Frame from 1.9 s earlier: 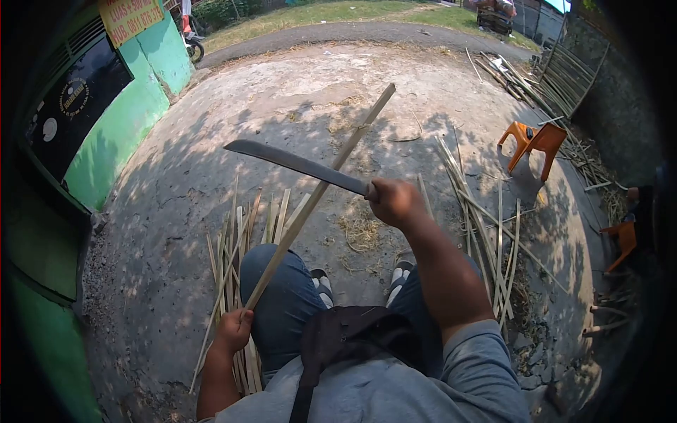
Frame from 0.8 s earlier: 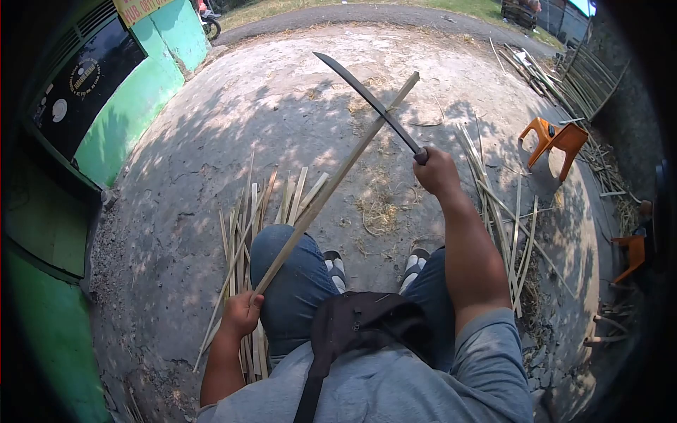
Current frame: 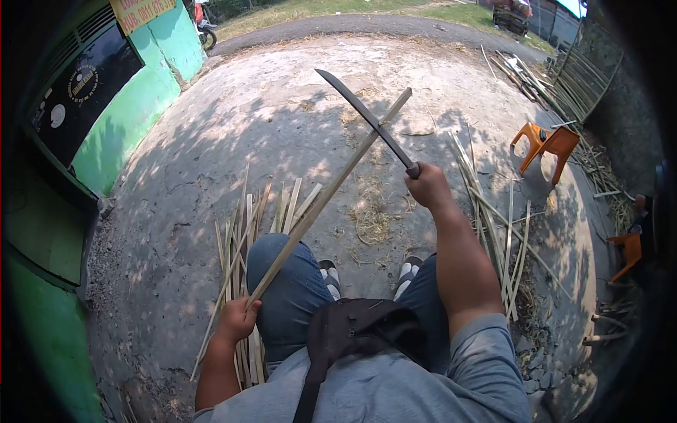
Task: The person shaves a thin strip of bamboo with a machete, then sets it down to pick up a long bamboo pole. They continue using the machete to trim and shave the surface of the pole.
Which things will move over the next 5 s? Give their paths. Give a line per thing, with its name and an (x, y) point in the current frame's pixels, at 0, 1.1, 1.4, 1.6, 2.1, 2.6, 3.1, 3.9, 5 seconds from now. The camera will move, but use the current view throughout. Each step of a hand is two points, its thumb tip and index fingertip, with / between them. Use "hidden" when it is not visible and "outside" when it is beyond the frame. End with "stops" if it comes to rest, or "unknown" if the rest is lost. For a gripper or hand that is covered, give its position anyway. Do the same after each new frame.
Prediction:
machete: (371, 119) (301, 229) (349, 153) (310, 168) (357, 143) (332, 155) (293, 250) (332, 155) (344, 154)
thin bamboo strip: (327, 195) (330, 200) (308, 226) (309, 216) (311, 227) (294, 226) (319, 230) (290, 227) (296, 237)
left hand: (261, 302)/(252, 309) (257, 305)/(250, 315) (240, 328)/(235, 337) (245, 330)/(240, 338) (243, 327)/(238, 336) (226, 332)/(221, 340) (238, 329)/(231, 338) (231, 342)/(229, 351) (220, 340)/(213, 347)
right hand: (410, 171)/(411, 173) (369, 215)/(370, 215) (401, 184)/(402, 183) (377, 196)/(379, 195) (404, 181)/(403, 180) (393, 188)/(389, 187) (361, 225)/(364, 223) (378, 207)/(378, 207) (395, 190)/(395, 189)

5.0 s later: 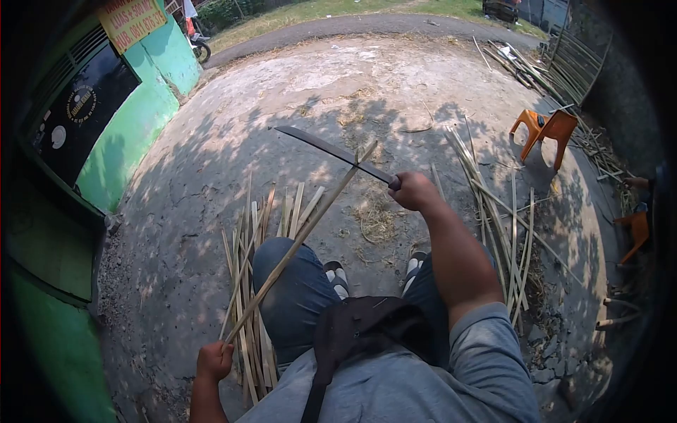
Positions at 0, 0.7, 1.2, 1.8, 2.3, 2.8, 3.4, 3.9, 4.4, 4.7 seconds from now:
machete: (341, 154) (314, 188) (331, 155) (333, 161) (285, 251) (324, 164) (341, 148) (308, 196) (291, 243) (356, 134)
left hand: (230, 344)/(224, 352) (248, 335)/(244, 342) (243, 336)/(240, 342) (238, 339)/(235, 348) (247, 341)/(245, 348) (245, 339)/(241, 348) (239, 338)/(234, 346) (237, 344)/(234, 352) (243, 338)/(240, 347) (235, 346)/(230, 355)
right hand: (393, 186)/(394, 185) (378, 203)/(379, 202) (388, 184)/(391, 185) (391, 189)/(388, 187) (354, 235)/(354, 232) (381, 199)/(381, 197) (390, 188)/(390, 187) (378, 197)/(379, 197) (361, 225)/(360, 224) (399, 183)/(396, 176)

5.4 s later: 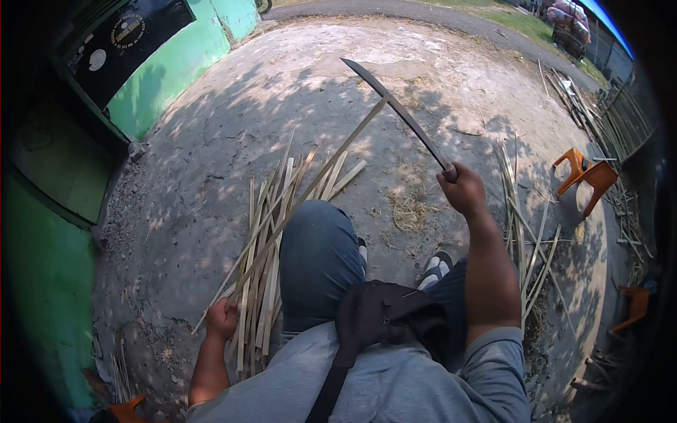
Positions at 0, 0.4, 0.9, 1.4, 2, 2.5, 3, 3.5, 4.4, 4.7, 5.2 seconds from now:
machete: (403, 113) (470, 92) (558, 126) hidden hidden hidden hidden hidden (504, 236) (451, 261) (444, 269)
thin bamboo strip: (295, 207) (258, 198) hidden hidden hidden hidden hidden hidden hidden hidden hidden
long bamboo pole: (535, 257) (535, 257) (535, 257) (535, 257) (535, 257) (591, 276) (582, 275) (591, 271) (441, 181) (374, 209) (354, 238)
left hand: (237, 303)/(229, 311) (227, 302)/(226, 313) (248, 312)/(242, 312) (258, 323)/(254, 329) (264, 306)/(260, 307) (259, 315)/(255, 317) (260, 313)/(259, 314) (263, 292)/(262, 296) (317, 204)/(306, 165) (306, 194)/(307, 155) (303, 221)/(290, 206)
right hand: (438, 175)/(446, 174) (465, 160)/(473, 168) (527, 177)/(529, 189) (483, 347)/(485, 350) (498, 345)/(503, 346) (501, 348)/(509, 348) (490, 352)/(494, 352) (487, 364)/(490, 363) (502, 332)/(508, 325) (486, 350)/(492, 340) (508, 340)/(510, 321)

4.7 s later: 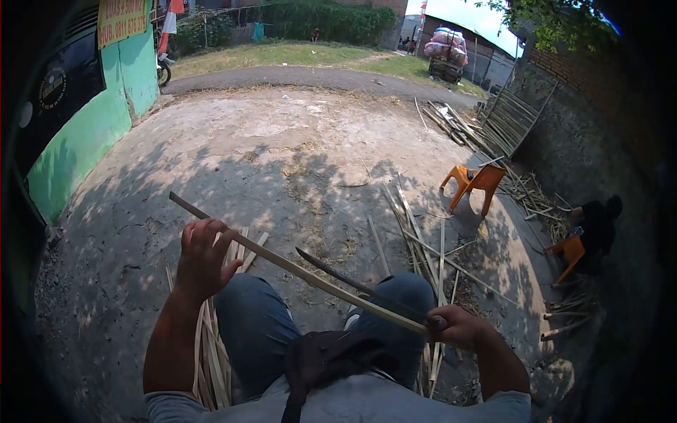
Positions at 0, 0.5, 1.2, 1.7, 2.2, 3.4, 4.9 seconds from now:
machete: (365, 290) (361, 296) (279, 261) (270, 251) (255, 266) (254, 257) (276, 232)
long bamboo pole: (291, 268) (292, 296) (304, 206) (308, 224) (288, 236) (285, 241) (294, 238)
left hand: (235, 266)/(233, 232) (237, 289)/(224, 278) (240, 338)/(230, 353) (243, 332)/(234, 349) (236, 345)/(233, 360) (240, 343)/(234, 358) (241, 346)/(231, 359)
right hand: (427, 341)/(428, 333) (439, 325)/(434, 312) (347, 279)/(354, 273) (330, 261)/(334, 259) (317, 274)/(319, 268) (315, 259)/(317, 261) (329, 248)/(330, 250)

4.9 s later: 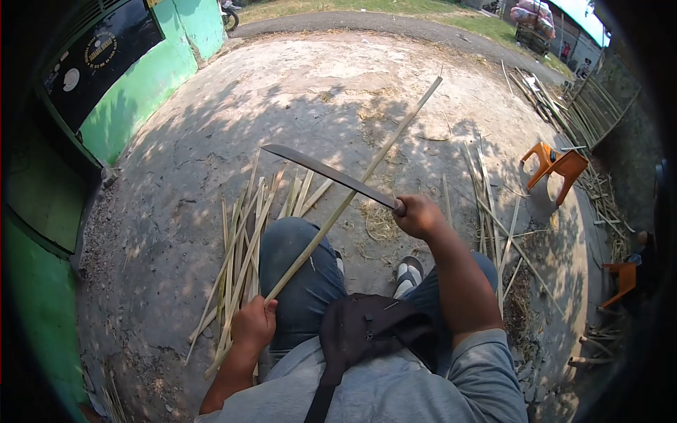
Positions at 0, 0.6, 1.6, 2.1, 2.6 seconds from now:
machete: (338, 178) (328, 178) (362, 142) (324, 190) (322, 160)
long bamboo pole: (355, 190) (359, 187) (362, 185) (363, 181) (370, 171)
right hand: (397, 206)/(398, 208) (390, 211)/(393, 213) (407, 189)/(408, 192) (394, 198)/(400, 200) (376, 218)/(389, 215)

